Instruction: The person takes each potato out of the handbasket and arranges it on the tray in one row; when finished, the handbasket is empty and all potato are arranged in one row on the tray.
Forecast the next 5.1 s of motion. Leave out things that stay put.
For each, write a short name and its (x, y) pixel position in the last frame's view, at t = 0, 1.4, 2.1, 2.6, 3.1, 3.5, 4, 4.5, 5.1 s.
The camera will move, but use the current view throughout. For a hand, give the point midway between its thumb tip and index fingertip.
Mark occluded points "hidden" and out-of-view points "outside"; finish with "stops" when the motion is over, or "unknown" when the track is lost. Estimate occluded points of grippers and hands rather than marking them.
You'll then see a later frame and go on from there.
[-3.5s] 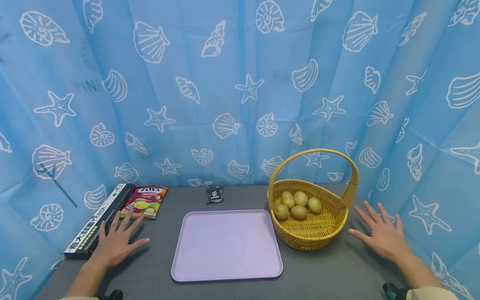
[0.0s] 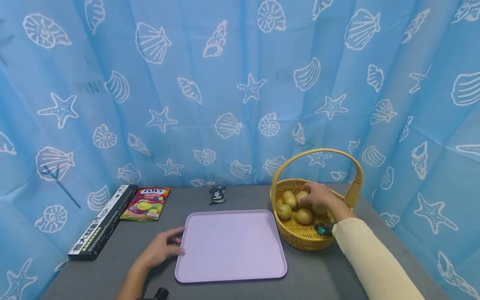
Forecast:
yellow-brown potato: (303, 198) (250, 223) (206, 239) (191, 239) stops
right hand: (304, 196) (251, 223) (207, 237) (192, 236) (198, 236) (212, 229) (245, 208) (276, 200) (300, 191)

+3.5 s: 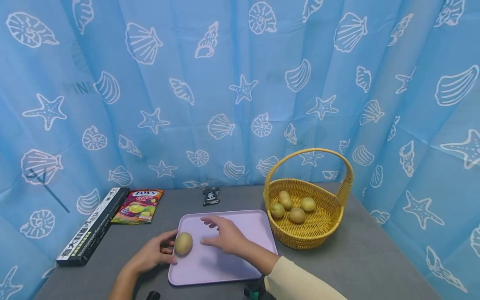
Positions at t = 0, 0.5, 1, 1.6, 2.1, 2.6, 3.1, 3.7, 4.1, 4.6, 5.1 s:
yellow-brown potato: (307, 204) (307, 204) (307, 204) (307, 204) (307, 204) (302, 203) (295, 199) (281, 205) (260, 218) (230, 229) (208, 240)
right hand: (205, 230) (238, 209) (269, 200) (293, 191) (300, 199) (302, 204) (294, 198) (282, 205) (260, 218) (232, 228) (208, 239)

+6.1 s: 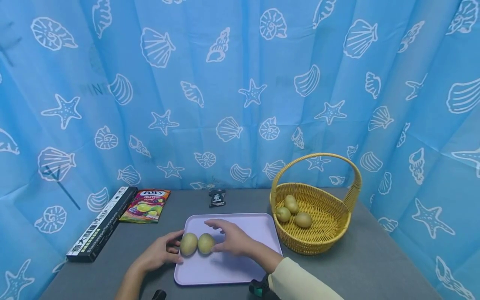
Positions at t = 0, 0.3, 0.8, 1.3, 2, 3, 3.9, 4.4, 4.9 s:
elongated yellow-brown potato: (291, 204) (291, 204) (291, 204) (291, 204) (291, 204) (293, 205) (295, 200) (283, 211) (249, 232)
right hand: (213, 236) (225, 226) (256, 211) (283, 197) (290, 192) (295, 204) (296, 199) (286, 209) (252, 230)

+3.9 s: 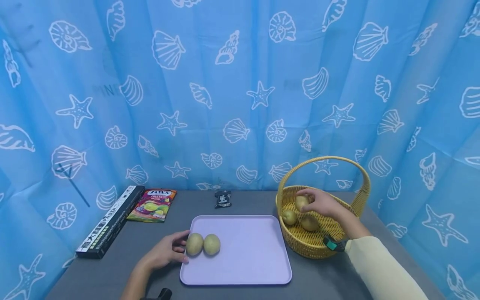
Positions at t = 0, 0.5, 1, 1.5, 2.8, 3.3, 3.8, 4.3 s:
elongated yellow-brown potato: (302, 203) (290, 214) (256, 234) (230, 244) stops
right hand: (302, 202) (292, 212) (258, 232) (232, 241) (257, 219) (287, 206) (298, 208) (308, 221)

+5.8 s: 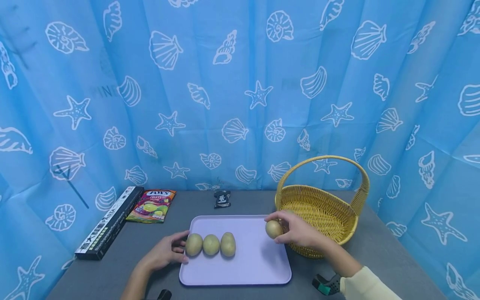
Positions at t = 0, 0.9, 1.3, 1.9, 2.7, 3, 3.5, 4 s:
brownish potato: (275, 228) (244, 243) stops
right hand: (274, 232) (245, 242) (244, 243) (258, 226) (290, 210) (293, 206) (289, 213) (288, 214)

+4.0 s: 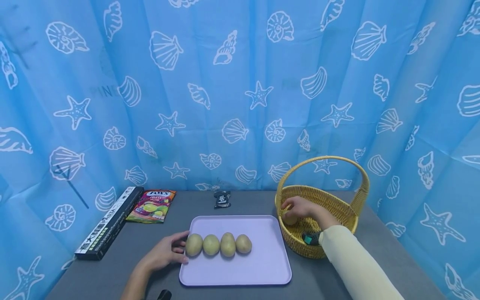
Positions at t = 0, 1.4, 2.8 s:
greenish-yellow potato: (289, 217) (268, 233) (260, 246)
right hand: (288, 214) (268, 232) (264, 235)

